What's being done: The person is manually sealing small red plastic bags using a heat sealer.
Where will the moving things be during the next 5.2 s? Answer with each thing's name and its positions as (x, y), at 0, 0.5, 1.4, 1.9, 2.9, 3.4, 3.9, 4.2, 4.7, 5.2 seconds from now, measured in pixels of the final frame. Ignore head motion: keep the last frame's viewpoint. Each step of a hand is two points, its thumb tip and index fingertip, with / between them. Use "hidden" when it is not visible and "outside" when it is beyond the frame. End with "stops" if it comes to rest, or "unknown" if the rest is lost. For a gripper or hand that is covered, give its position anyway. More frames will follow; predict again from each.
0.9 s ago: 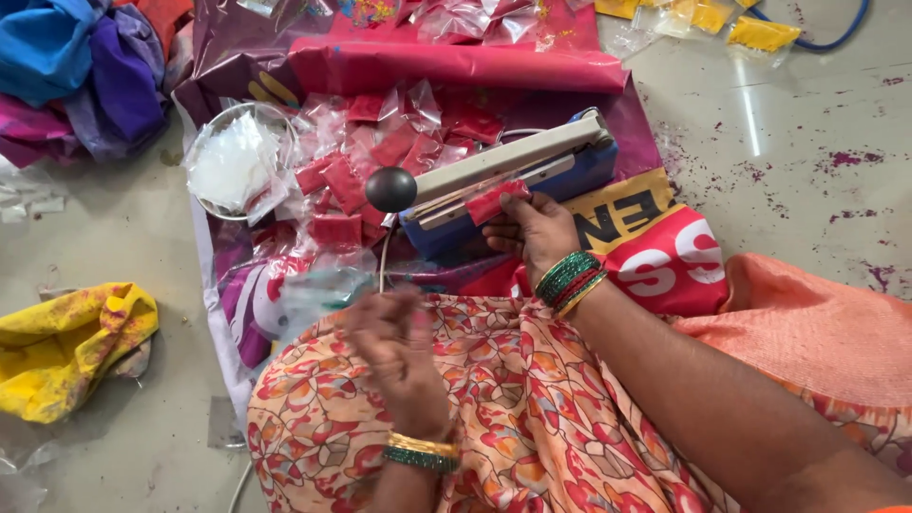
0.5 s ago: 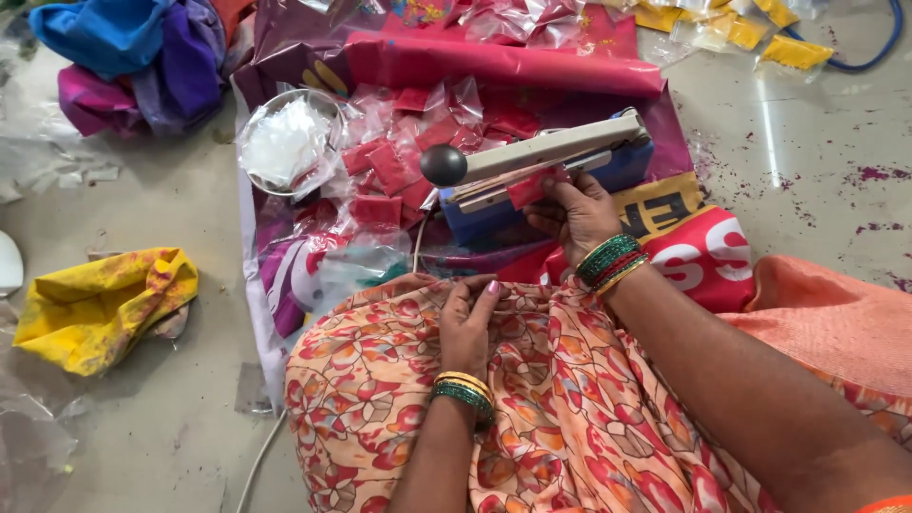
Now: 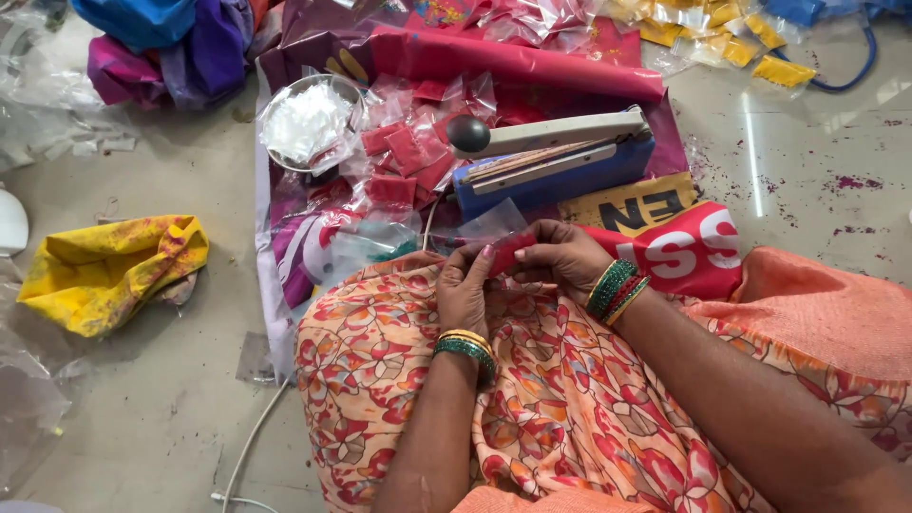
small red plastic bag: (502, 242) (512, 254) (509, 243) (510, 239) (476, 243) (406, 214) stops
bunch of red plastic bags: (530, 17) (530, 17) (530, 17) (530, 17) (530, 17) (530, 17) (530, 17) (490, 25) (509, 17) (648, 18)
left hand: (486, 250)/(486, 245) (499, 252)/(499, 251) (500, 251)/(499, 256) (505, 256)/(498, 249) (460, 247)/(461, 250) (462, 221)/(425, 220) (569, 290)/(563, 289) (569, 288)/(562, 291) (570, 288)/(560, 290) (574, 301)/(564, 299)
right hand: (522, 249)/(520, 239) (532, 245)/(532, 243) (527, 258)/(527, 253) (534, 236)/(524, 240) (556, 219)/(527, 258) (673, 122)/(656, 128) (567, 58)/outside (514, 49)/(466, 12) (550, 24)/(547, 15) (697, 34)/(699, 19)

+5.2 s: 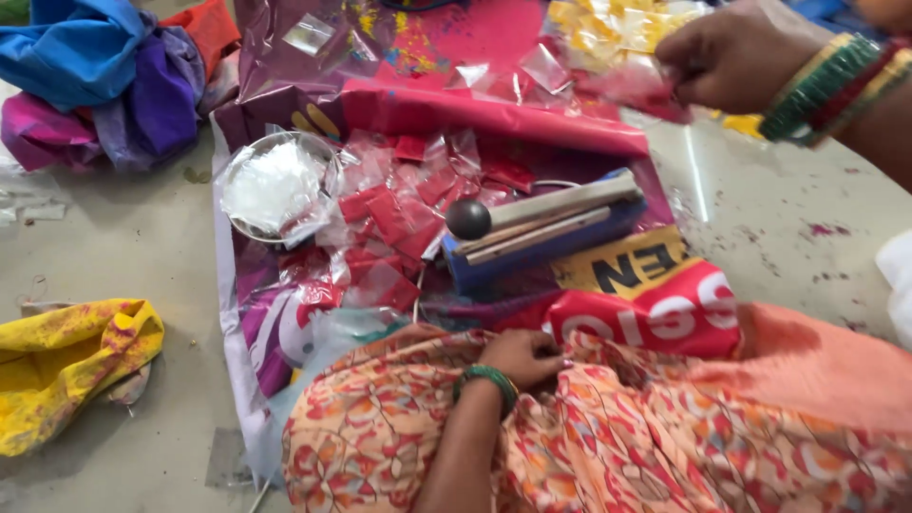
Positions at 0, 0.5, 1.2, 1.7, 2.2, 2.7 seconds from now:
bunch of red plastic bags: (636, 88) (654, 163) (694, 326) stops
small red plastic bag: hidden hidden hidden (585, 263) (562, 301) (550, 304)
left hand: (567, 361)/(555, 355) (568, 384)/(550, 358) (546, 347)/(540, 322) (541, 340)/(538, 322) (568, 339)/(548, 293) (525, 315)/(522, 296)
right hand: (678, 95)/(679, 80) (607, 281)/(598, 273) (608, 289)/(587, 253) (609, 268)/(600, 255) (573, 312)/(579, 297) (574, 332)/(569, 289)

